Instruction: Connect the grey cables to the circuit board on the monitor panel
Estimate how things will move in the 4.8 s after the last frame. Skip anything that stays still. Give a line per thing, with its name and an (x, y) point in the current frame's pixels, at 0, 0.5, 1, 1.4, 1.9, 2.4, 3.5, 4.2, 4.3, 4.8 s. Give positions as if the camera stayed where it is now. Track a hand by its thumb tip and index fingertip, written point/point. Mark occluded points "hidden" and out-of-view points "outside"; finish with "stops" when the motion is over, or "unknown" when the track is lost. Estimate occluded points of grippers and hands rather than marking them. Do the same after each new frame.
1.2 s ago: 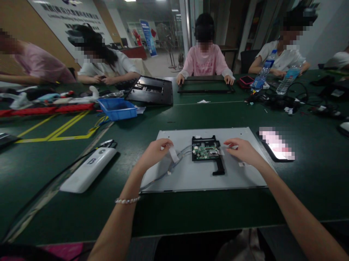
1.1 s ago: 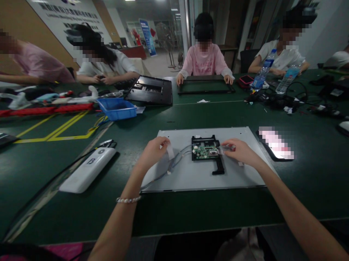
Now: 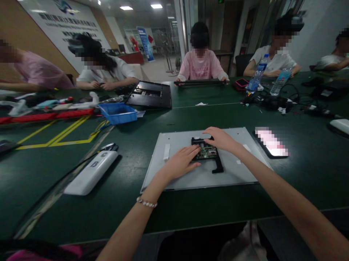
small white tape piece: (204, 136) (212, 135) (220, 135) (220, 135) (220, 135) (220, 135) (220, 135) (221, 135) (222, 136) (224, 138)
left hand: (200, 164)/(202, 149) (199, 164)/(202, 150) (198, 164)/(202, 148) (196, 162)/(200, 148) (194, 156)/(194, 145) (185, 155)/(190, 147) (201, 147)/(197, 135) (201, 148)/(197, 137) (200, 148)/(196, 136) (200, 145)/(195, 133)
right hand: (205, 140)/(202, 134) (208, 132)/(206, 134) (231, 138)/(225, 135) (233, 142)/(228, 140) (234, 142)/(231, 141) (235, 141)/(233, 141) (228, 142)/(223, 137) (226, 136)/(224, 137) (227, 136)/(224, 137) (226, 139)/(223, 138)

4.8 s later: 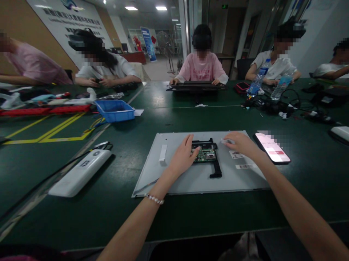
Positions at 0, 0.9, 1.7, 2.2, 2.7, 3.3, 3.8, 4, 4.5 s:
short white tape piece: hidden (244, 152) (244, 152) (239, 150) (234, 148) (219, 153) stops
small white tape piece: (224, 141) hidden hidden (196, 140) stops
left hand: (198, 148)/(194, 135) (199, 154)/(193, 139) (199, 154)/(193, 139) (198, 154)/(194, 138) (214, 167)/(220, 156) (211, 164)/(219, 151) (213, 166)/(220, 155) (213, 166)/(220, 155) (213, 164)/(220, 152)
right hand: (226, 142)/(223, 141) (199, 138)/(200, 141) (198, 141)/(196, 144) (212, 133)/(209, 135) (237, 148)/(232, 146) (222, 153)/(220, 152) (221, 154)/(219, 153) stops

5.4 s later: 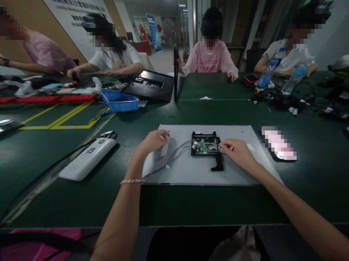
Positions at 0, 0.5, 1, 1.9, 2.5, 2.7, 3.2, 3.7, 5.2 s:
long white tape strip: (165, 148) (170, 139) (175, 152) (178, 156) (178, 154) (177, 151) (177, 153) stops
left hand: (168, 141)/(170, 138) (164, 129)/(166, 128) (173, 141)/(175, 139) (178, 163)/(178, 149) (181, 162)/(180, 145) (180, 143)/(175, 142) (176, 145)/(176, 145) (176, 158)/(174, 154) (176, 140)/(175, 141)

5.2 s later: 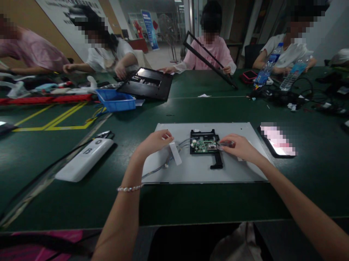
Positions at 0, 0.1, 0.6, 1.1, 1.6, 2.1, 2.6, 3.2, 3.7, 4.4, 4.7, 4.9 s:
long white tape strip: (176, 153) (176, 154) (171, 148) (167, 146) (164, 144) stops
short white tape piece: (220, 146) (220, 146) (221, 146) (234, 141) (240, 143) (246, 145) stops
small white tape piece: (196, 131) (196, 131) (196, 131) (196, 131) (196, 131) (198, 130) (226, 129) (225, 131) (225, 131) (214, 130) (204, 131) (204, 131)
left hand: (173, 139)/(173, 140) (174, 143)/(173, 143) (168, 140)/(172, 141) (176, 134)/(175, 125) (199, 147)/(195, 130) (199, 148)/(194, 135) (199, 148)/(194, 135) (199, 147)/(195, 134) (198, 147)/(194, 130) stops
right hand: (223, 148)/(220, 144) (224, 149)/(220, 145) (224, 149)/(220, 146) (235, 139)/(233, 139) (230, 132)/(226, 130) (197, 132)/(196, 132) (228, 130)/(223, 130) (237, 137)/(232, 136) (236, 133)/(233, 130) (216, 128)/(213, 129) (208, 133)/(208, 135) (208, 133)/(206, 135)

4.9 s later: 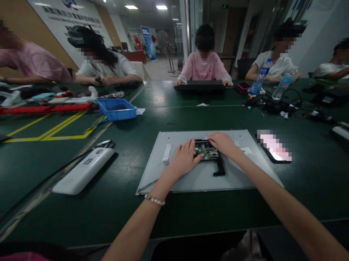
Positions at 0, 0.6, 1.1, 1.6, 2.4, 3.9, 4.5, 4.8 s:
short white tape piece: (247, 151) (243, 147) (240, 143) (226, 148) (222, 148) (224, 150) stops
left hand: (202, 155)/(196, 139) (203, 155)/(200, 138) (214, 162)/(218, 150) (214, 162)/(218, 150) (217, 161)/(222, 151) stops
right hand: (211, 140)/(209, 142) (227, 137)/(222, 135) (242, 143)/(238, 143) (228, 147)/(225, 146) (223, 149)/(220, 149) (227, 149)/(225, 148) stops

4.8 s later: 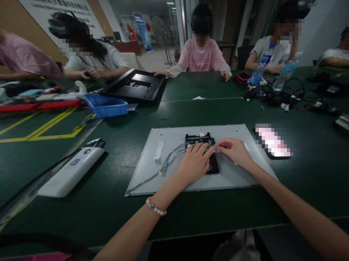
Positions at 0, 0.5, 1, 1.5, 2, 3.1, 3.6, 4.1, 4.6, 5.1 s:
long white tape strip: (159, 151) (159, 151) (159, 151) (159, 151) (159, 151) (171, 157) stops
left hand: (209, 160)/(215, 148) (209, 160)/(215, 150) (209, 160)/(215, 150) (209, 159)/(215, 146) (163, 142)/(165, 137) (167, 148)/(168, 145) (172, 161)/(173, 153) (170, 160)/(171, 154) (172, 162)/(172, 153) (170, 156)/(171, 153)
right hand: (220, 148)/(217, 147) (220, 148)/(217, 148) (220, 149)/(216, 150) (221, 146)/(218, 146) (221, 147)/(218, 146) (220, 147)/(214, 147) (183, 181)/(174, 170) (179, 172)/(178, 174) (171, 199)/(170, 176) (171, 205)/(167, 182)

